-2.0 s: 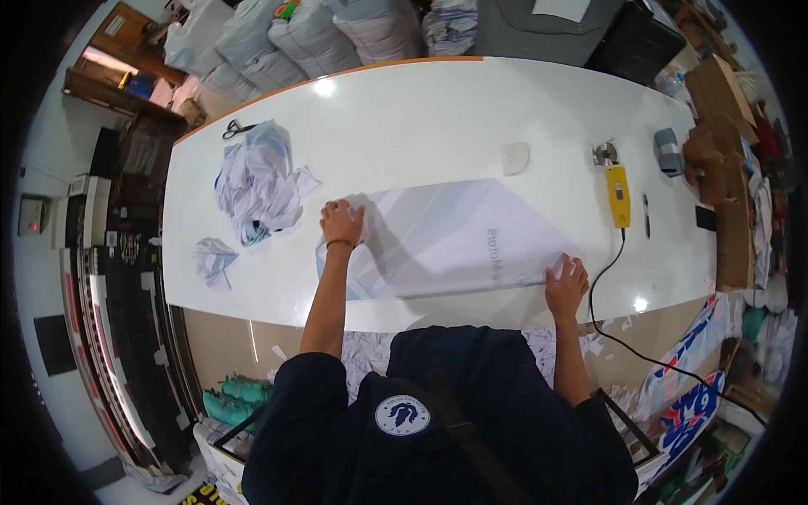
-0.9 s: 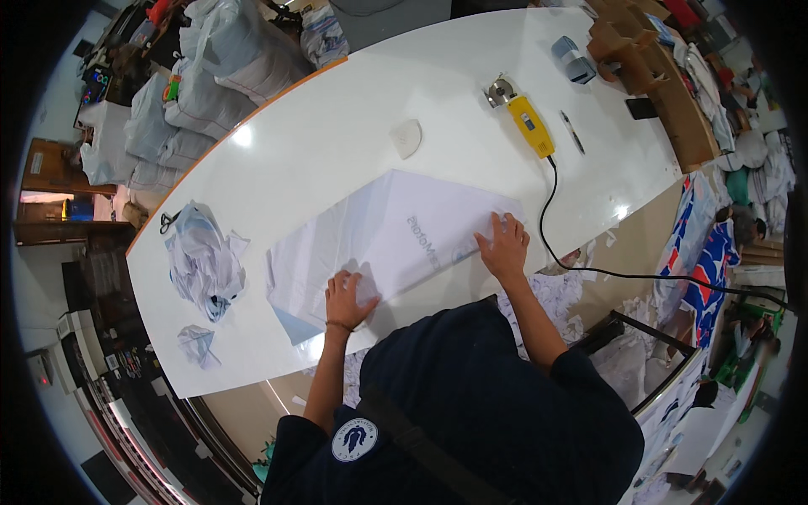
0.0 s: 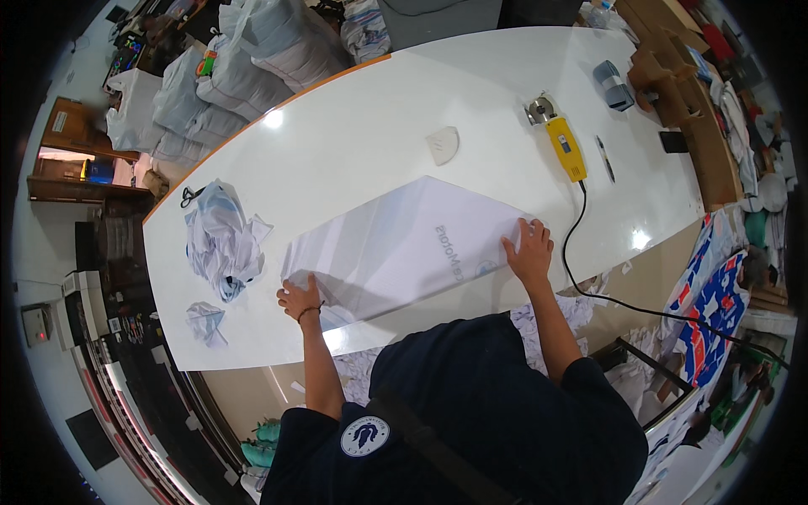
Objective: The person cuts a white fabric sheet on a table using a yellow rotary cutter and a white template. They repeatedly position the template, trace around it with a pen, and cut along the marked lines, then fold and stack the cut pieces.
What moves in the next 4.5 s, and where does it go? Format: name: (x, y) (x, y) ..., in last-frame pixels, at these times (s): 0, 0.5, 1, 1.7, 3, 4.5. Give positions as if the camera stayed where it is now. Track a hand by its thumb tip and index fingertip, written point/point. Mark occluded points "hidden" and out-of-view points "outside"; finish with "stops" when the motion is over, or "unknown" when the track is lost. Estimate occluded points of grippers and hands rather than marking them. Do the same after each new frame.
white quarter-circle template: (443, 145) (443, 145) (445, 152) (535, 253) (510, 239) (509, 239)
left hand: (310, 277)/(287, 284) (297, 281)/(278, 287) (340, 263)/(322, 256) (357, 244)/(344, 233) (484, 254)/(483, 243) (475, 259)/(484, 246)
right hand: (506, 241)/(523, 221) (495, 215)/(512, 199) (445, 157)/(449, 132) (538, 249)/(539, 239) (514, 249)/(520, 245) (513, 248)/(524, 242)

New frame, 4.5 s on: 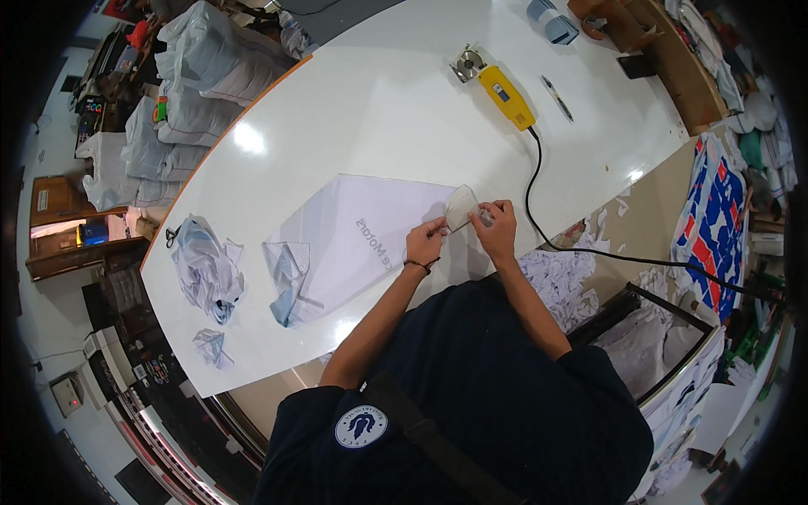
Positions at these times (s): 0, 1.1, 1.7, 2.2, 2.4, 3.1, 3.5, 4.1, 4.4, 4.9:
black and silver pen: (557, 98) (557, 98) (557, 98) (561, 77) (528, 108) (447, 211) (444, 214) (454, 176) (476, 162) (440, 207)
left hand: (436, 234)/(444, 218) (441, 235)/(445, 223) (464, 240)/(466, 222) (477, 228)/(470, 207) (483, 224)/(472, 206) (492, 221)/(482, 203) (490, 221)/(480, 202) (483, 220)/(473, 203) (484, 219)/(473, 202) (488, 222)/(480, 203)
right hand: (472, 215)/(483, 206) (474, 221)/(483, 213) (530, 150)/(539, 143) (552, 95)/(563, 96) (508, 115)/(508, 114) (452, 225)/(452, 222) (449, 226)/(450, 221) (452, 187)/(454, 184) (470, 174)/(473, 172) (444, 222)/(450, 214)

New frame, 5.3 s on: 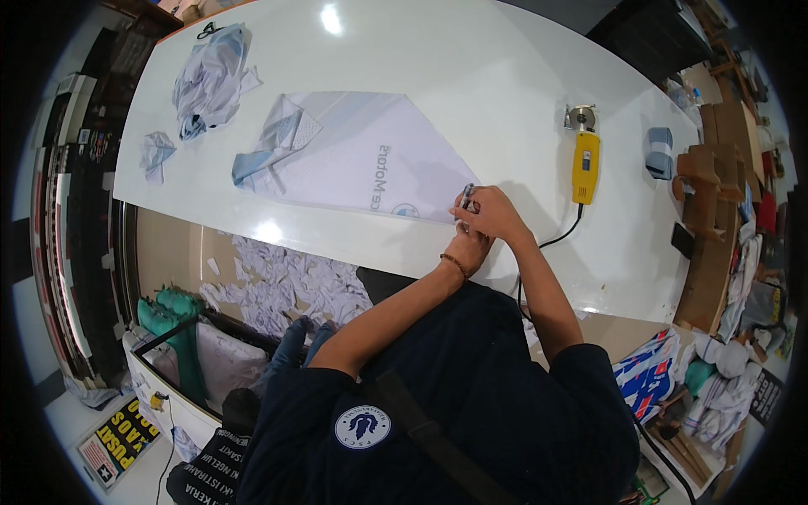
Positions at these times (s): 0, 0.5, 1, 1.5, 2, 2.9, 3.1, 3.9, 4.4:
white quarter-circle template: hidden hidden hidden (472, 210) (481, 207) (428, 94) (399, 76) (393, 54) (393, 54)
black and silver pen: (467, 197) (467, 199) (471, 194) (503, 178) (624, 200) (614, 203) stops
yellow rotary cutter: (585, 159) (585, 159) (585, 159) (585, 159) (585, 159) (581, 172) (573, 228) (446, 290) (448, 275)
left hand: (481, 244)/(489, 224) (482, 243)/(487, 221) (480, 246)/(488, 225) (479, 241)/(488, 217) (482, 228)/(490, 208) (427, 78)/(426, 81) (394, 66)/(397, 73) (377, 137)/(381, 105) (381, 150)/(386, 112)
right hand: (455, 212)/(466, 208) (454, 216)/(467, 211) (458, 207)/(468, 206) (492, 187)/(497, 186) (610, 203)/(619, 202) (573, 178)/(574, 174) (557, 244)/(565, 226) (421, 317)/(462, 303) (439, 279)/(453, 281)

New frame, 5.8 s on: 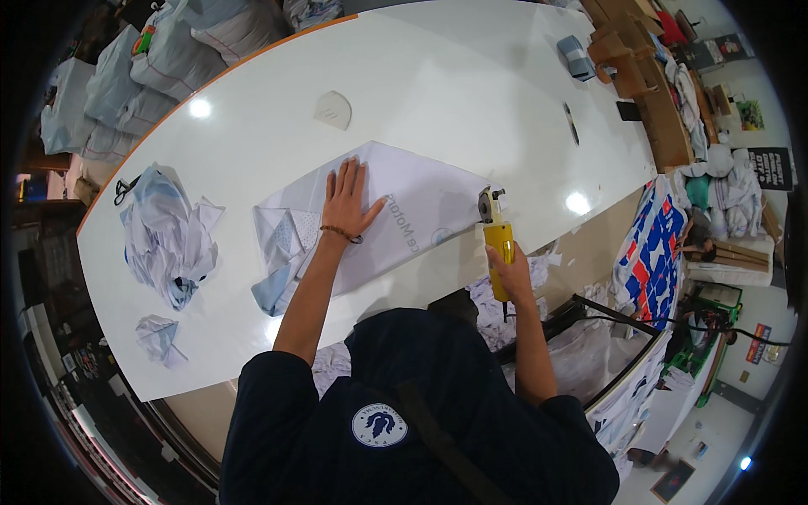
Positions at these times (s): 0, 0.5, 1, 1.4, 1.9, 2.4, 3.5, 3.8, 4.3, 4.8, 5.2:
white fabric panel with pale blue-grey print: (372, 220) (372, 220) (372, 220) (372, 220) (360, 215) (203, 309) (148, 334) stops
white fabric panel with blue stripes and BMW logo: hidden hidden hidden hidden hidden hidden (218, 269) (257, 322) (325, 162) (369, 198) (361, 247)
yellow rotary cutter: (497, 246) (493, 239) (490, 230) (502, 221) (542, 193) (545, 134) stops
small white fabric offcut: hidden hidden hidden hidden (501, 200) (501, 200) (373, 244) hidden hidden hidden hidden
right hand: (490, 249)/(495, 250) (487, 237)/(491, 241) (487, 224)/(489, 233) (505, 207)/(500, 217) (545, 188)/(537, 200) (547, 137)/(553, 133) (363, 258)/(353, 216) (294, 268)/(276, 245) (462, 108)/(460, 104) (461, 241)/(468, 227) (493, 238)/(495, 235)

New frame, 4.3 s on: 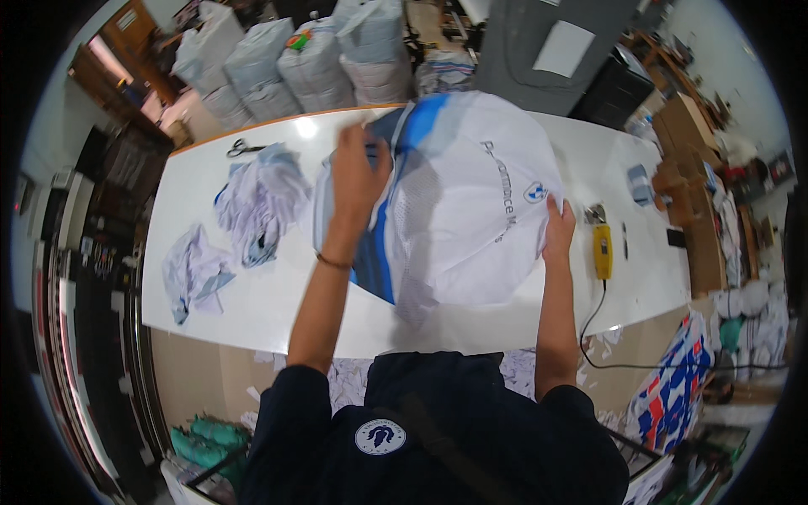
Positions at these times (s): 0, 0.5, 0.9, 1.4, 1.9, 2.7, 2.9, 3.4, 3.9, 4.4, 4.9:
white fabric panel with blue stripes and BMW logo: (448, 202) (453, 254) (445, 278) (437, 241) (450, 269) (444, 271) (445, 269) (444, 289) (442, 270) (437, 266) (433, 264)
left hand: (389, 156)/(380, 130) (405, 322)/(405, 306) (345, 271)/(344, 265) (257, 154)/(263, 130) (295, 309)/(296, 296) (346, 349)/(345, 341) (340, 339)/(339, 336) (344, 367)/(343, 357) (340, 246)/(336, 244) (340, 230)/(335, 233) (335, 229)/(330, 233)
right hand: (546, 201)/(545, 199) (513, 314)/(522, 303) (541, 312)/(544, 311) (606, 223)/(609, 211) (581, 309)/(581, 291) (497, 349)/(500, 341) (502, 347)/(505, 343) (525, 356)/(527, 348) (524, 263)/(528, 256) (510, 240)/(516, 238) (508, 225)/(514, 229)

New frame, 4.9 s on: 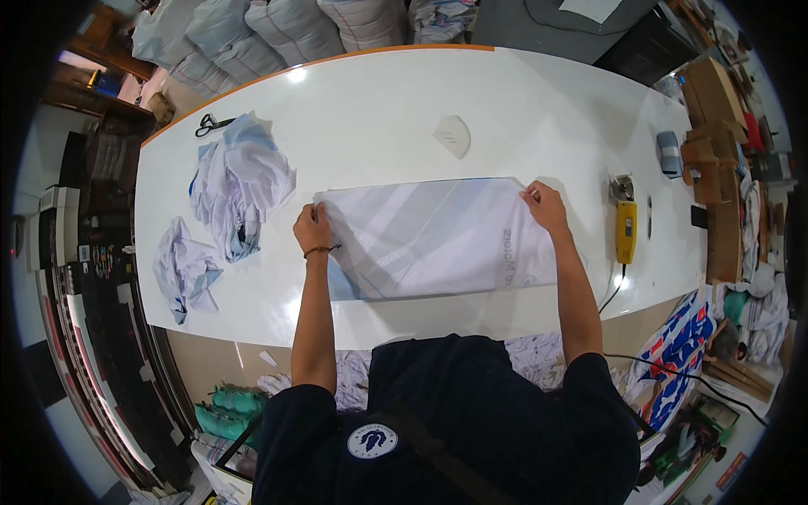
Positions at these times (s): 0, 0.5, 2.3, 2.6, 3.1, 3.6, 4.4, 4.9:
left hand: (321, 206)/(316, 210) (330, 241)/(308, 238) (336, 297)/(329, 302) (330, 299)/(327, 304) (354, 284)/(338, 271) (343, 254)/(315, 247) (339, 256)/(315, 248) (364, 251)/(338, 232)
right hand: (523, 192)/(530, 196) (544, 209)/(558, 202) (583, 262)/(591, 257) (582, 260)/(591, 254) (582, 260)/(590, 254) (582, 261)/(591, 256) (537, 267)/(547, 261) (569, 267)/(583, 266)

